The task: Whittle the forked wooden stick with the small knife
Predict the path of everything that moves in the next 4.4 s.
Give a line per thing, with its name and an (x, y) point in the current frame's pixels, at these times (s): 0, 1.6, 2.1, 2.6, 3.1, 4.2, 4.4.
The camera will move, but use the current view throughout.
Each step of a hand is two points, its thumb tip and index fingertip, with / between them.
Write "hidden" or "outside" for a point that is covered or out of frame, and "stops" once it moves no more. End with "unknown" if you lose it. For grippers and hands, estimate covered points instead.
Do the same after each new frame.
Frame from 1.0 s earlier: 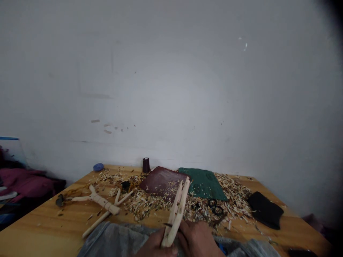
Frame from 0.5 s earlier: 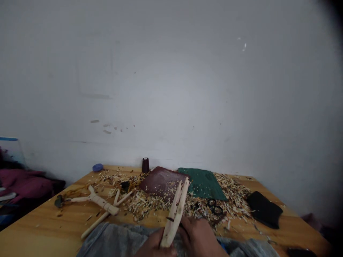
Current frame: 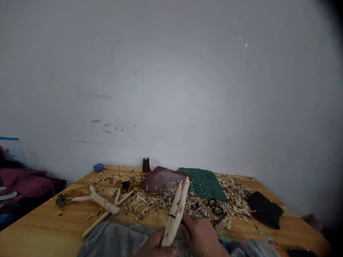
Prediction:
small knife: (173, 216) (167, 231) (175, 213) (167, 231) (172, 217) (167, 233) (168, 232)
right hand: (184, 226)/(181, 223) (177, 240)/(176, 238) (186, 221)/(186, 223) (178, 240)/(176, 237) (183, 228)/(181, 227) (176, 242)/(174, 240) (178, 239)/(175, 238)

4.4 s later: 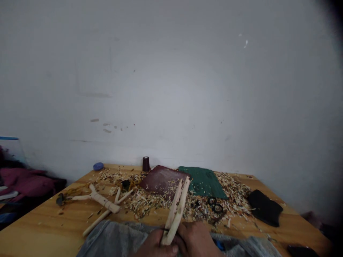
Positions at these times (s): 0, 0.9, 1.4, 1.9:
small knife: (167, 230) (171, 220) (168, 225) (176, 207)
left hand: (176, 247)/(176, 242) (176, 248)/(178, 237) (176, 246)/(176, 236) (175, 247)/(176, 234)
right hand: (177, 237)/(175, 235) (180, 227)/(179, 226) (179, 234)/(177, 232) (186, 217)/(185, 218)

